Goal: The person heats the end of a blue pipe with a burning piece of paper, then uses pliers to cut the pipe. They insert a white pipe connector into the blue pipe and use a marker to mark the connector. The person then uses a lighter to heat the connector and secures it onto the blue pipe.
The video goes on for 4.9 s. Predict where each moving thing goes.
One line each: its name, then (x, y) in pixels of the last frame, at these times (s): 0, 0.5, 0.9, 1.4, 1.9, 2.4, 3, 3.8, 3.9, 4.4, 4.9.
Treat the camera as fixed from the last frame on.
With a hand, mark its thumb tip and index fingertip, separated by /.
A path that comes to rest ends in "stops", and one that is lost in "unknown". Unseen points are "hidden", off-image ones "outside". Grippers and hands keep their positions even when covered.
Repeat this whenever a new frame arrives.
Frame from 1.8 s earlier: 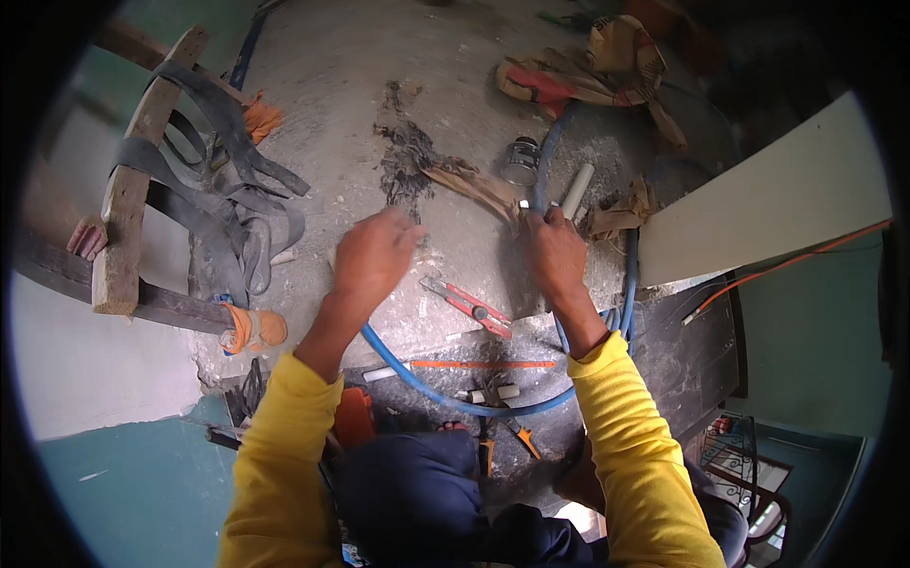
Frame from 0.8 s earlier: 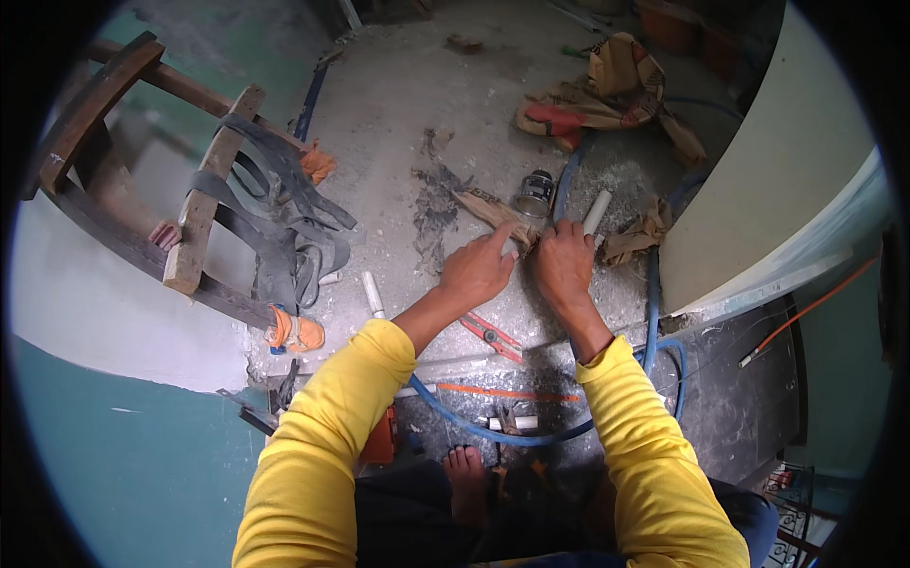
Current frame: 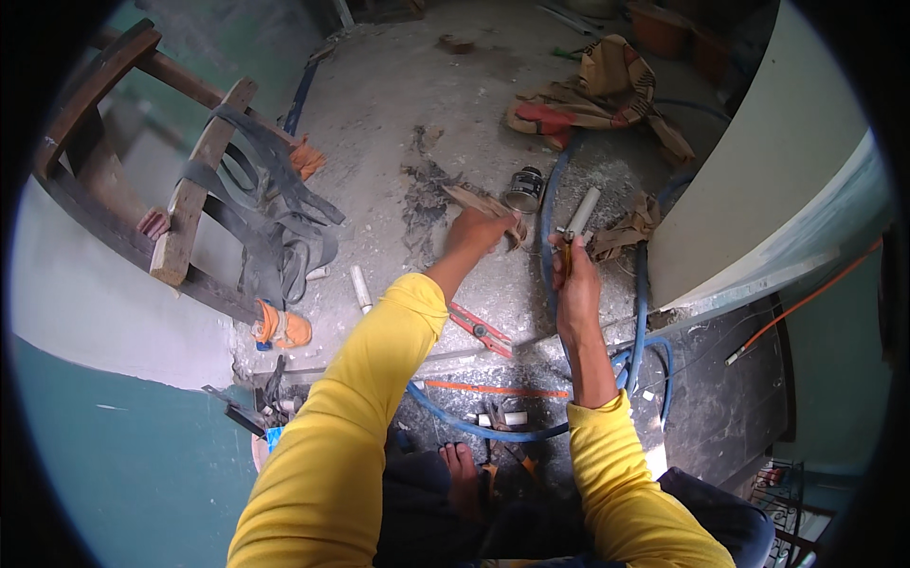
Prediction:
crumpled brown paper strip: (483, 204) (462, 221) (450, 231) (448, 241) (444, 237) (438, 225) (433, 227) stops
yellow lighter: (564, 254) (500, 286) (484, 290) (516, 271) (500, 288) (468, 283) stops
left hand: (516, 218)/(495, 236) (452, 221)/(457, 218) (428, 224)/(430, 224) (440, 225)/(425, 232) (446, 231)/(431, 229) (419, 224)/(413, 217) (411, 223)/(413, 219) stops
right hand: (575, 238)/(558, 244) (510, 260)/(492, 290) (493, 256)/(473, 288) (505, 255)/(507, 273) (507, 262)/(491, 288) (475, 254)/(463, 287) (472, 251)/(468, 292) (470, 259)/(460, 290) stops

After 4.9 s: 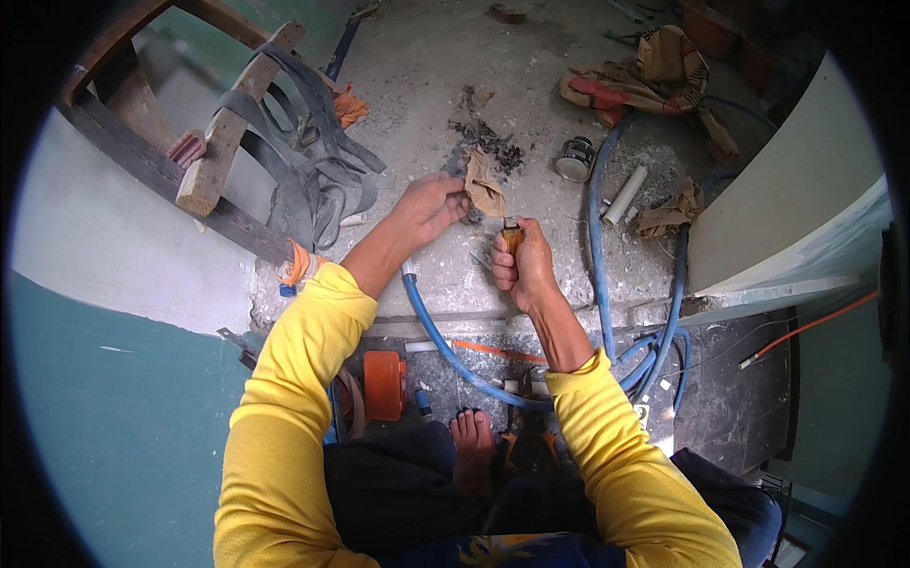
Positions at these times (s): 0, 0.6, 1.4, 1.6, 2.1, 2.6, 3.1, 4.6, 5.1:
crumpled brown paper strip: (483, 186) (481, 187) (459, 212) (451, 220) (458, 220) (478, 235) (492, 220) (466, 237) (467, 238)
yellow lighter: (512, 237) (512, 238) (553, 231) (543, 234) hidden hidden hidden (541, 254) (541, 254)
left hand: (463, 179)/(467, 177) (460, 181)/(461, 177) (447, 200)/(433, 193) (442, 209)/(425, 197) (448, 222)/(434, 204) (472, 228)/(464, 206) (405, 208)/(367, 198) (378, 227)/(379, 225) (382, 230)/(384, 228)
right hand: (520, 216)/(507, 247) (519, 218)/(508, 248) (554, 232)/(561, 224) (551, 240)/(555, 233) (524, 219)/(515, 199) (524, 221)/(511, 213) (539, 231)/(538, 223) (504, 212)/(490, 207) (505, 211)/(493, 204)

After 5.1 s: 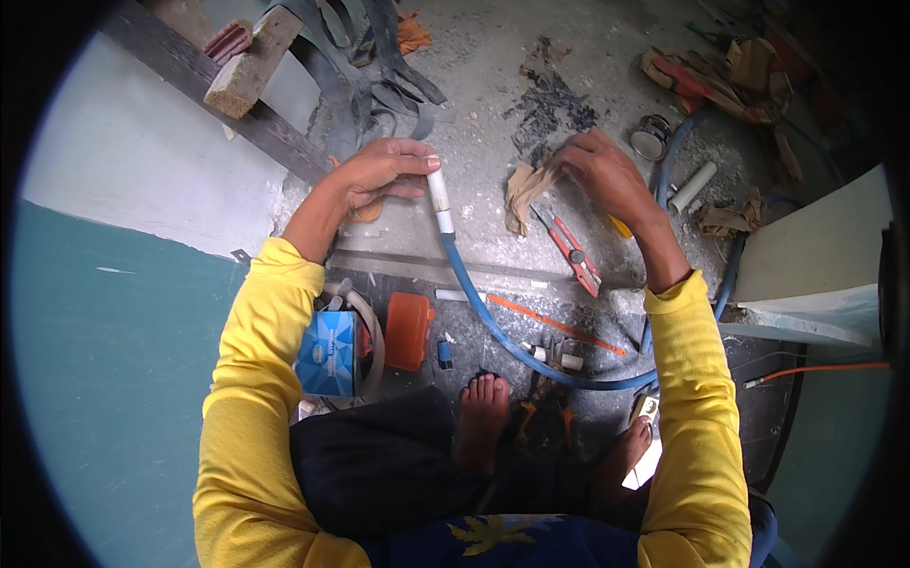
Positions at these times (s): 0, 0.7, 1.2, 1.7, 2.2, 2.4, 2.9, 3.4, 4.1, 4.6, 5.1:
yellow lighter: (620, 226) (620, 226) (605, 214) (605, 210) (538, 293) (532, 289) (526, 273) (526, 263) (529, 266) (530, 265) (537, 264)
left hand: (438, 163)/(438, 162) (450, 162)/(449, 162) (462, 163)/(458, 164) stops
right hand: (575, 170)/(563, 159) (590, 247)/(593, 248) (615, 225)/(620, 207) (619, 217)/(625, 206) (561, 259)/(542, 293) (546, 256)/(535, 290) (541, 251)/(530, 275) (538, 245)/(529, 264) (544, 245)/(532, 269) (546, 243)/(533, 270) (555, 238)/(540, 274)

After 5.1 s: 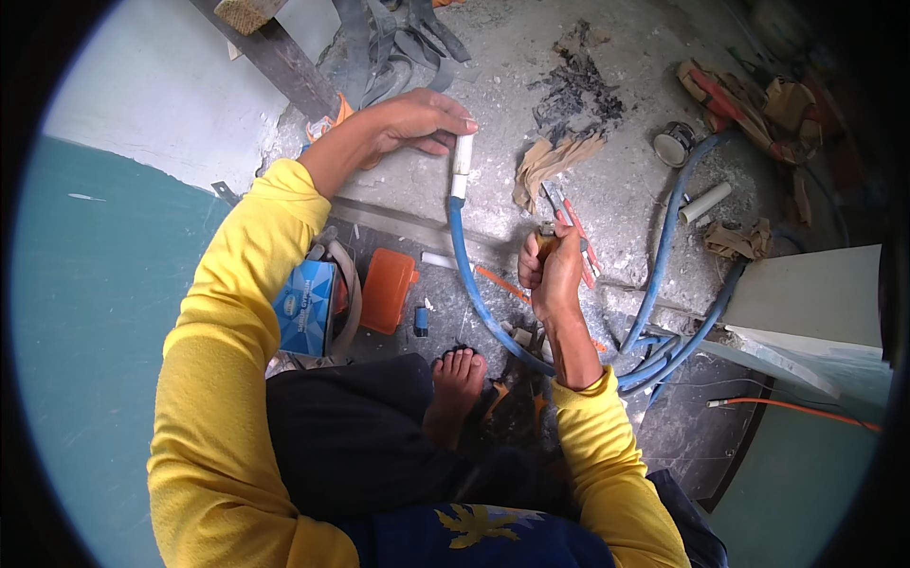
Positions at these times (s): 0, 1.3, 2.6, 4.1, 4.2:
yellow lighter: (545, 244) (568, 231) (595, 206) (632, 226) (632, 228)
left hand: (476, 127)/(470, 128) (479, 129)/(469, 128) (584, 193)/(587, 170) (545, 178)/(528, 161) (542, 177)/(527, 160)
right hand: (561, 221)/(538, 254) (588, 213)/(565, 250) (637, 189)/(572, 179) (661, 213)/(617, 219) (660, 213)/(616, 220)

